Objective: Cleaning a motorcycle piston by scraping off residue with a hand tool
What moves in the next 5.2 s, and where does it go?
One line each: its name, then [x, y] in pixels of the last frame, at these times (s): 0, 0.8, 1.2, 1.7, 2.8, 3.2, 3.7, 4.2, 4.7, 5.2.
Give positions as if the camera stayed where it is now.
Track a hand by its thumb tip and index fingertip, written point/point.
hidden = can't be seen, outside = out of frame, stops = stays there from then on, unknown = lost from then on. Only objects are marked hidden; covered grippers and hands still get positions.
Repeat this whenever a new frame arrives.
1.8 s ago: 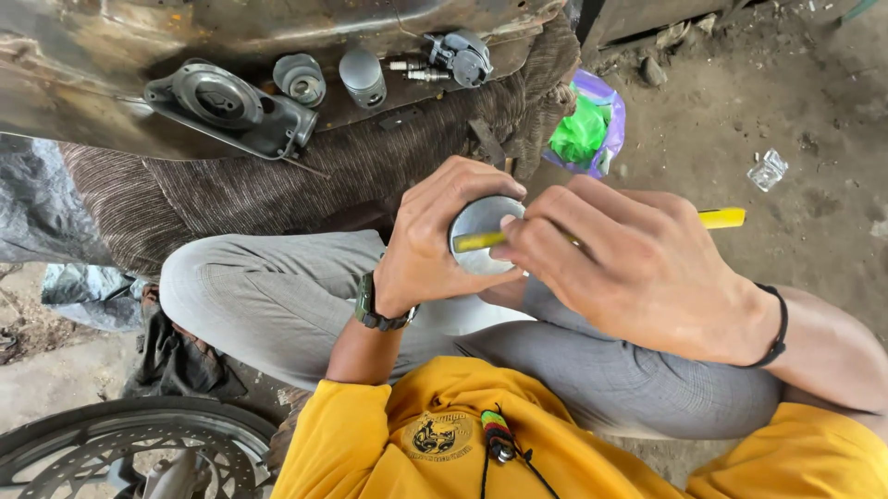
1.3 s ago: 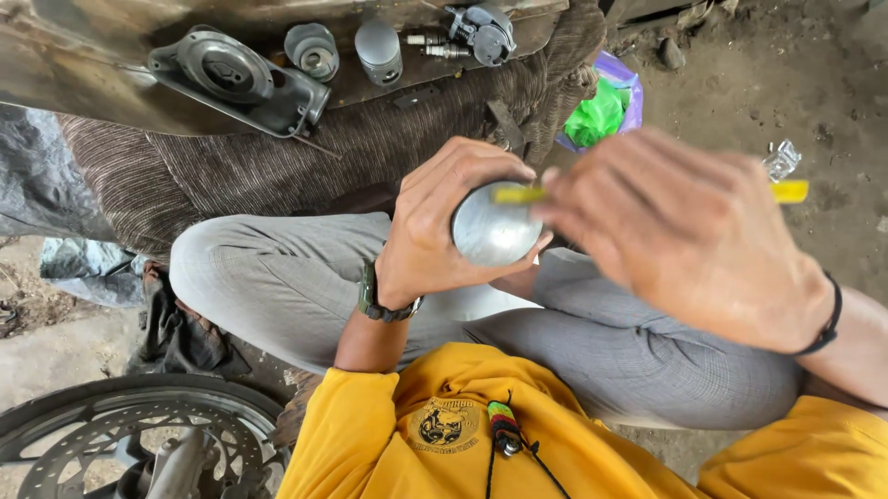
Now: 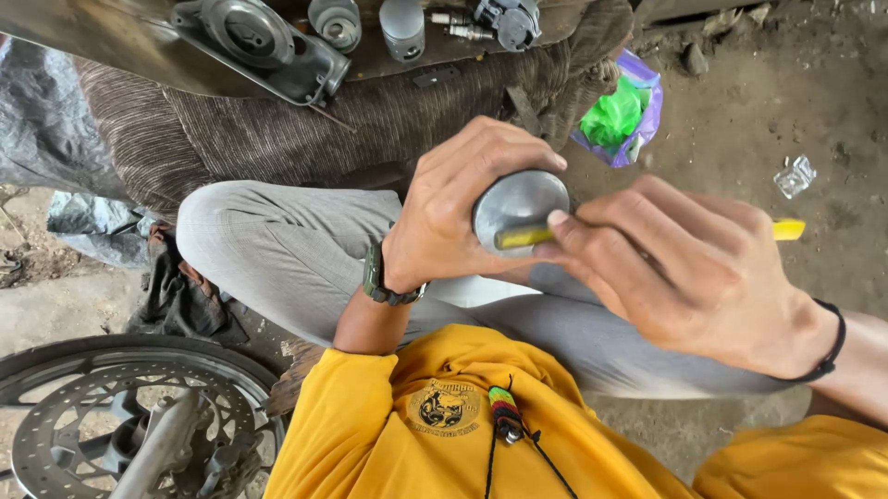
silver domed piston: [520, 212] [529, 214] [543, 221] [548, 228] [553, 234] [552, 232] [558, 231] [562, 230] [556, 234] [566, 236]
yellow-handled brush: [649, 233] [704, 197] [733, 160] [715, 180] [746, 174] [728, 181] [763, 162] [760, 155] [723, 189] [759, 166]
left hand: [570, 237]/[556, 166] [578, 231]/[576, 159] [585, 236]/[584, 169] [587, 239]/[597, 185] [588, 250]/[598, 188] [589, 249]/[601, 189] [592, 247]/[603, 187] [595, 241]/[604, 179] [593, 234]/[604, 196] [597, 246]/[606, 187]
right hand: [564, 223]/[580, 228] [571, 198]/[589, 196] [585, 156]/[635, 192] [586, 165]/[631, 224] [602, 155]/[647, 225] [589, 165]/[643, 232] [630, 137]/[671, 209] [629, 131]/[681, 211] [594, 170]/[640, 228] [639, 129]/[691, 211]

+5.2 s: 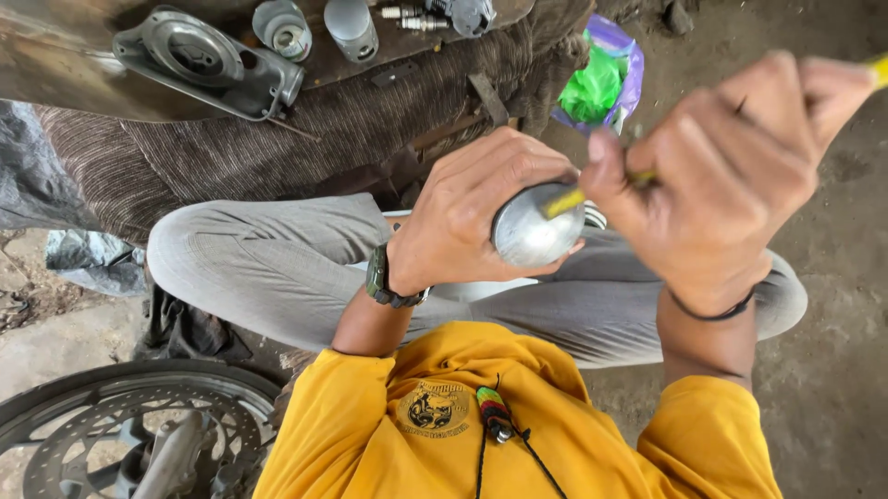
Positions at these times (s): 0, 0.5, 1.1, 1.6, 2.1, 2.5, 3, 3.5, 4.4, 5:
yellow-handled brush: [721, 137] [699, 164] [713, 163] [730, 141] [700, 171] [726, 130] [672, 181] [717, 148] [723, 152] [731, 128]
left hand: [572, 233]/[568, 174] [570, 233]/[568, 189] [569, 235]/[570, 186] [569, 237]/[568, 179] [570, 227]/[570, 191] [574, 238]/[575, 174] [565, 229]/[570, 181] [568, 242]/[570, 179] [567, 239]/[568, 177] [572, 232]/[567, 169]
right hand: [597, 111]/[659, 190] [559, 160]/[605, 209] [564, 157]/[620, 214] [595, 117]/[650, 199] [564, 159]/[612, 223] [596, 115]/[641, 190] [536, 176]/[593, 230] [589, 136]/[627, 205] [595, 143]/[623, 207] [601, 111]/[650, 189]

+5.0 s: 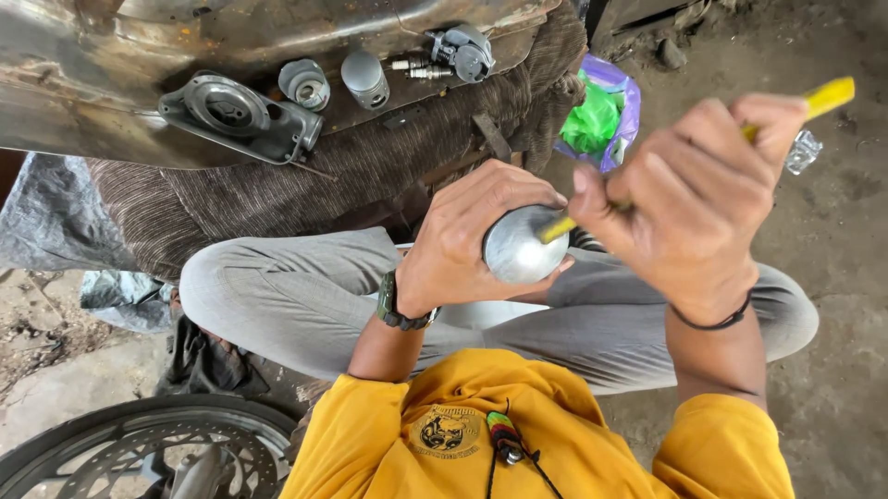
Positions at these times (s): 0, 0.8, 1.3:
yellow-handled brush: [697, 164] [664, 205] [662, 167]
right hand: [582, 151]/[631, 218] [547, 205]/[592, 256] [568, 150]/[626, 203]

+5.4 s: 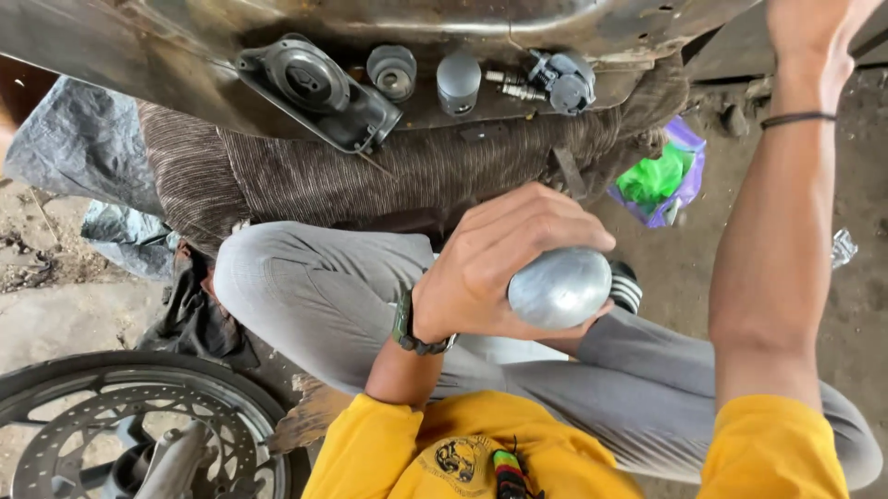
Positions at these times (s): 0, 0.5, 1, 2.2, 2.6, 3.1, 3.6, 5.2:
silver domed piston: [558, 288] [559, 286] [556, 262] [589, 274] [569, 283] [541, 270] [535, 265] [548, 309]
left hand: [603, 304]/[604, 245] [604, 305]/[606, 246] [597, 286]/[599, 226] [615, 300]/[633, 244] [604, 302]/[618, 244] [579, 292]/[583, 231] [575, 288]/[574, 228] [590, 325]/[593, 270]

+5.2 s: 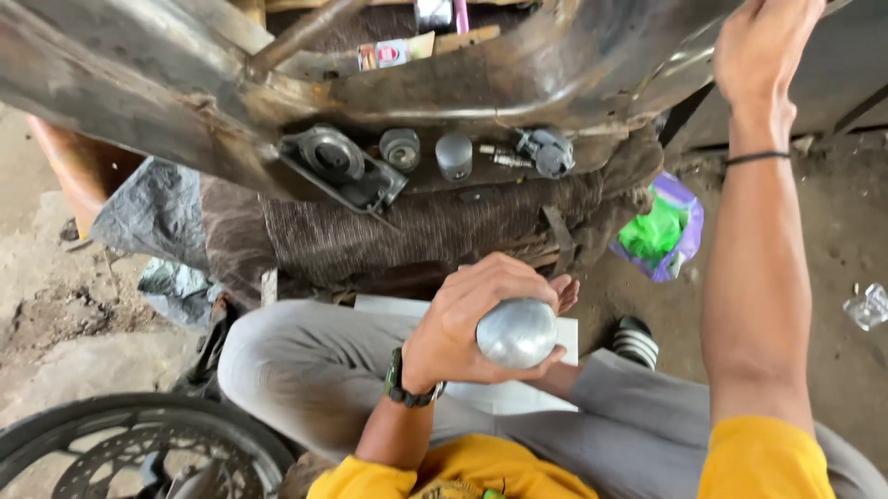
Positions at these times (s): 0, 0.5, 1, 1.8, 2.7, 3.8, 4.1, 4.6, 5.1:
silver domed piston: [516, 334] [517, 331] [510, 322] [565, 337] [567, 341] [554, 343] [548, 340] [550, 348] [543, 339]
yellow-handled brush: hidden hidden hidden [686, 246] [677, 287] [643, 309] [631, 315] [627, 331] [683, 282]
left hand: [558, 349]/[549, 298] [556, 348]/[550, 294] [548, 343]/[539, 291] [595, 357]/[590, 301] [594, 357]/[593, 311] [585, 352]/[583, 311] [581, 360]/[579, 309] [582, 364]/[586, 319] [578, 351]/[577, 301]

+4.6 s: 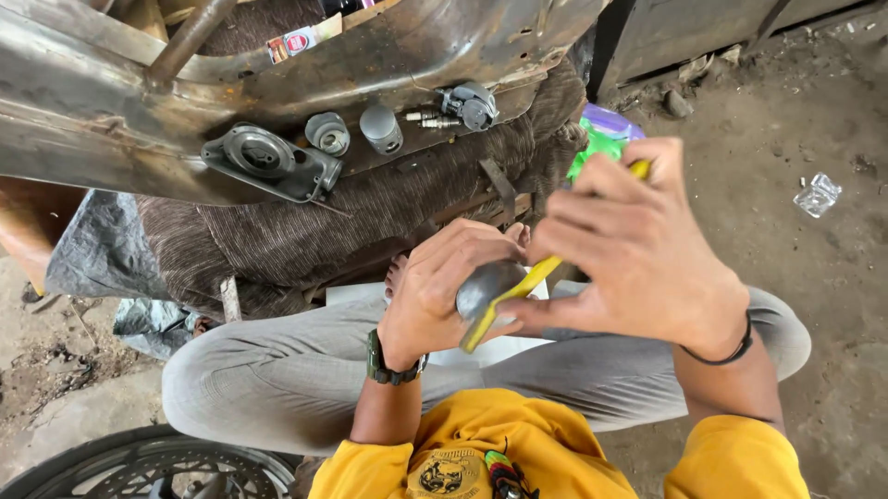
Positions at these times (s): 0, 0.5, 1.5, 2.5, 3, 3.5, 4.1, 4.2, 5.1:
silver domed piston: [493, 294] [488, 288] [476, 282] [489, 286] [490, 290] [497, 288] [498, 293] [495, 294] [491, 288]
yellow-handled brush: [555, 259] [600, 201] [563, 250] [580, 240] [584, 232] [591, 215] [577, 227] [572, 236] [583, 250]
left hand: [527, 303]/[517, 257] [526, 293]/[507, 243] [515, 297]/[500, 244] [528, 297]/[511, 245] [529, 295]/[510, 250] [532, 293]/[517, 247] [530, 297]/[518, 249] [528, 297]/[516, 251] [525, 298]/[511, 245]
right hand: [488, 311]/[553, 260] [535, 236]/[590, 212] [495, 290]/[558, 257] [508, 267]/[569, 251] [516, 245]/[571, 241] [513, 237]/[573, 229] [504, 246]/[571, 239] [498, 255]/[573, 246] [506, 254]/[542, 255]

